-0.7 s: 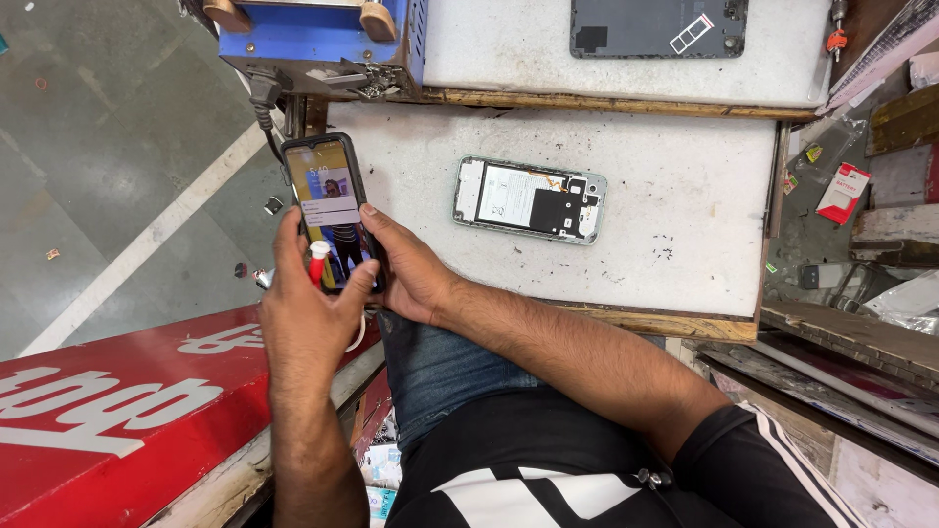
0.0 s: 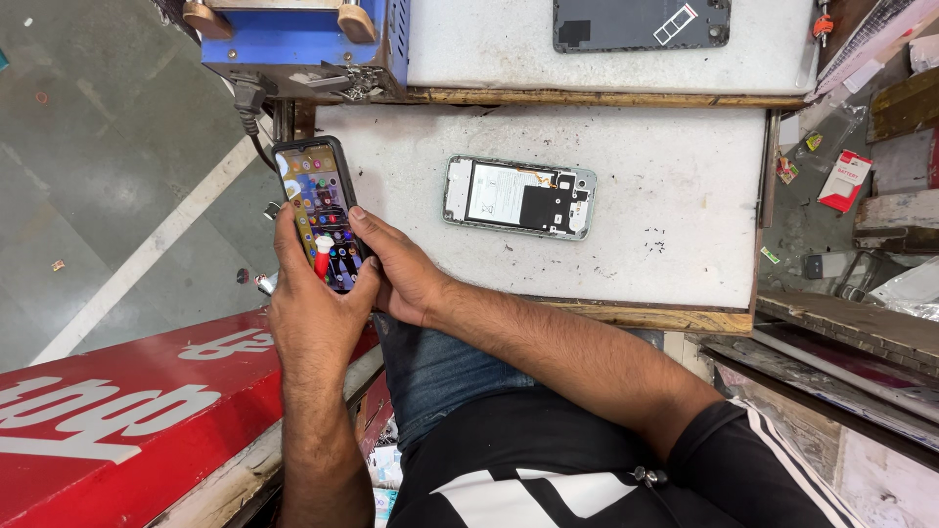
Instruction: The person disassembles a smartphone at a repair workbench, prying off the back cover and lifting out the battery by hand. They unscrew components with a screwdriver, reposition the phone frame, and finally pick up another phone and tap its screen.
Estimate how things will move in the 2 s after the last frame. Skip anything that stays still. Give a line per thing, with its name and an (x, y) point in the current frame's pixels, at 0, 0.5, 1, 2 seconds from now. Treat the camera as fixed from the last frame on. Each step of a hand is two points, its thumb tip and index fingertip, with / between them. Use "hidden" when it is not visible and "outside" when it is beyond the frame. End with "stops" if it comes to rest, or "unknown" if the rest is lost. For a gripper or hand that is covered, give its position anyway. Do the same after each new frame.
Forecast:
red screwdriver with white cap: (321, 258) (292, 246) (263, 322) (488, 293)
left hand: (372, 264)/(282, 209) (333, 262)/(256, 207) (272, 315)/(253, 295) (496, 300)/(510, 274)
right hand: (361, 212)/(328, 221) (366, 260)/(349, 237) (684, 225)/(678, 204) (652, 241)/(663, 235)

